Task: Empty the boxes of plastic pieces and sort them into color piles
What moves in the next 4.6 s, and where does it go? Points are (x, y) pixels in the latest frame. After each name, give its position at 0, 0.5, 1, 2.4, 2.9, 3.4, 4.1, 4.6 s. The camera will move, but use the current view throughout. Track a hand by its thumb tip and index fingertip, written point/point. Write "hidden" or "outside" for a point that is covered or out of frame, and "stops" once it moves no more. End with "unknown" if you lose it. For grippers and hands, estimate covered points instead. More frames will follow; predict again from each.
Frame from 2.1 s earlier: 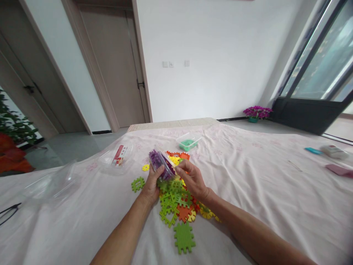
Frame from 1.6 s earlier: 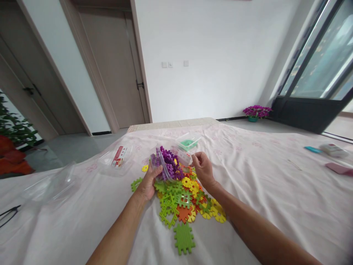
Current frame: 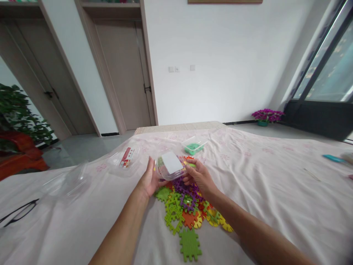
clear clamshell box: (170, 166) (146, 157) (113, 170) (108, 169) (111, 168) stops
bunch of purple plastic pieces: (187, 191) (187, 191) (187, 191) (187, 191) (182, 177) (182, 173) (185, 176) (185, 176)
small square translucent tub: (194, 146) (194, 146) (194, 146) (194, 146) (194, 146) (194, 146) (189, 150) (163, 173)
bunch of green plastic gears: (194, 149) (194, 149) (194, 149) (194, 149) (194, 149) (194, 149) (188, 153) (162, 176)
pile of multicolored plastic pieces: (188, 203) (188, 203) (188, 203) (188, 203) (187, 196) (183, 189) (184, 197) (184, 197)
left hand: (156, 158)/(163, 160) (145, 161)/(142, 160) (111, 182)/(109, 184) (103, 178)/(103, 179) (185, 197)/(185, 182) (160, 177)/(162, 174) (161, 175)/(165, 167) (150, 165)/(161, 163)
right hand: (186, 165)/(187, 163) (190, 166)/(189, 163) (194, 166)/(193, 162) (199, 161)/(197, 159) (189, 161)/(187, 160) (193, 157)/(189, 156) (194, 149)/(192, 148) (181, 172)/(177, 171)

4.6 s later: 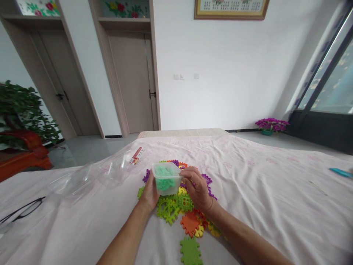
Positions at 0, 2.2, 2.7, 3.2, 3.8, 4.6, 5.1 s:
right hand: (184, 178)/(180, 177) (184, 188)/(178, 171) (182, 187)/(176, 181) (182, 184)/(178, 177) (178, 181)/(177, 183) (183, 177)/(179, 177) (184, 177)/(184, 179)

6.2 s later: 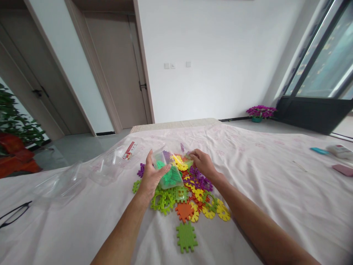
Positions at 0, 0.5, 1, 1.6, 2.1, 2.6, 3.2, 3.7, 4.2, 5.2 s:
small square translucent tub: (167, 169) (166, 160) (164, 160) (165, 161) (170, 167) (164, 167) (132, 212) (55, 228) (10, 238) (2, 230)
bunch of green plastic gears: (169, 175) (176, 178) stops
left hand: (169, 164)/(152, 151) (173, 167)/(151, 140) (170, 166)/(151, 139) (151, 156)/(149, 152) (147, 159)/(154, 156) (147, 160)/(142, 157) (117, 201)/(106, 193) (25, 233)/(25, 237) (2, 254)/outside (64, 233)/(70, 215)
right hand: (193, 156)/(192, 159) (191, 156)/(190, 158) (190, 154)/(189, 155) (183, 161)/(178, 159) (186, 159)/(181, 154) (178, 163)/(172, 160) (146, 193)/(143, 179) (174, 171)/(170, 166) (195, 159)/(193, 154) (193, 164)/(191, 159)

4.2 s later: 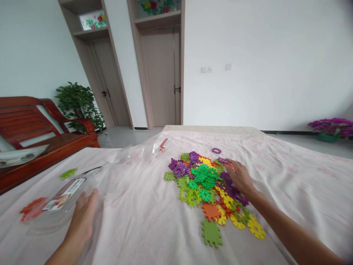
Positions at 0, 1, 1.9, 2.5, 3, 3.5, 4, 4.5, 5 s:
clear clamshell box: (147, 152) (147, 152) (146, 152) (148, 146) (167, 140) (163, 141) (155, 140) stops
small square translucent tub: (94, 184) (91, 177) stops
bunch of green plastic gears: (204, 177) (204, 177) (204, 177) (204, 177) (204, 177) (204, 177) (204, 177) (204, 177) (164, 188)
pile of multicolored plastic pieces: (208, 188) (208, 188) (208, 188) (208, 188) (208, 188) (208, 188) (208, 188) (208, 188) (181, 200)
left hand: (97, 190)/(92, 189) (121, 192)/(124, 182) (151, 166)/(149, 159) (152, 158)/(152, 156) (171, 149)/(171, 147) (167, 152)/(164, 147) (160, 153)/(158, 147) (161, 154)/(155, 147) (170, 194)/(167, 177)
right hand: (227, 166)/(225, 161) (223, 171)/(221, 166) (209, 175)/(208, 169) (210, 175)/(209, 169) (210, 175)/(209, 168) (211, 175)/(209, 169) (211, 175)/(209, 169) (203, 177)/(202, 171) (179, 173)/(175, 171)

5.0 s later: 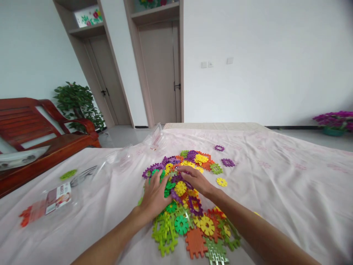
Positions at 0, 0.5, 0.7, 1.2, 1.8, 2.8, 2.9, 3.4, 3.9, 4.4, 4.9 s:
small square translucent tub: (90, 177) (90, 177) (90, 177) (90, 177) (92, 177) (117, 156) (118, 156) (117, 155) (120, 156) stops
bunch of green plastic gears: (167, 188) (164, 179) (167, 179) (165, 179) (165, 179) (165, 179) (165, 179) (165, 179) (165, 179) (169, 179) (162, 188)
left hand: (173, 195)/(169, 177) (163, 178)/(164, 168) (165, 178)/(167, 169) (149, 175)/(150, 170) (107, 180)/(108, 179) (125, 160)/(126, 156) (124, 161)/(126, 157) (128, 165)/(131, 161) (163, 167)/(167, 164) (178, 164)/(176, 156) (167, 167)/(171, 166)
right hand: (182, 173)/(178, 170) (217, 158)/(216, 156) (200, 164)/(199, 161) (198, 169)/(196, 179) (196, 171)/(194, 181) (196, 172)/(194, 181) (196, 172)/(194, 181) (194, 176)/(192, 181) (220, 153)/(220, 148) (202, 158)/(200, 154) (187, 168)/(181, 164)

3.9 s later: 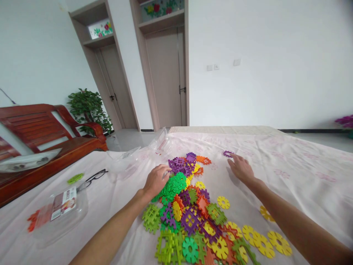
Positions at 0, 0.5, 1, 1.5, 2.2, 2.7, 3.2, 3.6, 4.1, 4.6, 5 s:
small square translucent tub: (124, 162) (124, 162) (124, 162) (122, 162) (118, 158) (113, 159) stops
bunch of green plastic gears: (173, 186) (174, 188) (167, 198) (165, 199) (165, 199) (165, 199) (169, 198) (179, 190) (181, 192) stops
pile of multicolored plastic pieces: (191, 212) (191, 211) (190, 216) (187, 217) (187, 217) (187, 217) (190, 217) (193, 211) (194, 204) (196, 203) (194, 214)
purple square frame piece: (228, 154) (228, 154) (228, 154) (228, 154) (228, 154) (228, 154) (228, 154) (228, 154) (218, 151) (216, 181) (217, 184)
left hand: (168, 174)/(172, 171) (184, 172)/(181, 162) (172, 175)/(176, 174) (134, 176)/(135, 174) (116, 178)/(120, 176) (102, 180)/(106, 181) (165, 226)/(160, 193) (171, 176)/(174, 173) (195, 153)/(185, 148) (192, 156)/(187, 153) (194, 171)/(195, 169)
right hand: (229, 160)/(230, 154) (209, 164)/(207, 160) (194, 177)/(187, 172) (203, 179)/(199, 178) (203, 181)/(199, 179) (202, 181)/(198, 180) (231, 203)/(225, 187) (211, 169)/(206, 171) (215, 160)/(212, 159) (233, 189)/(221, 188) (244, 215)/(237, 196)

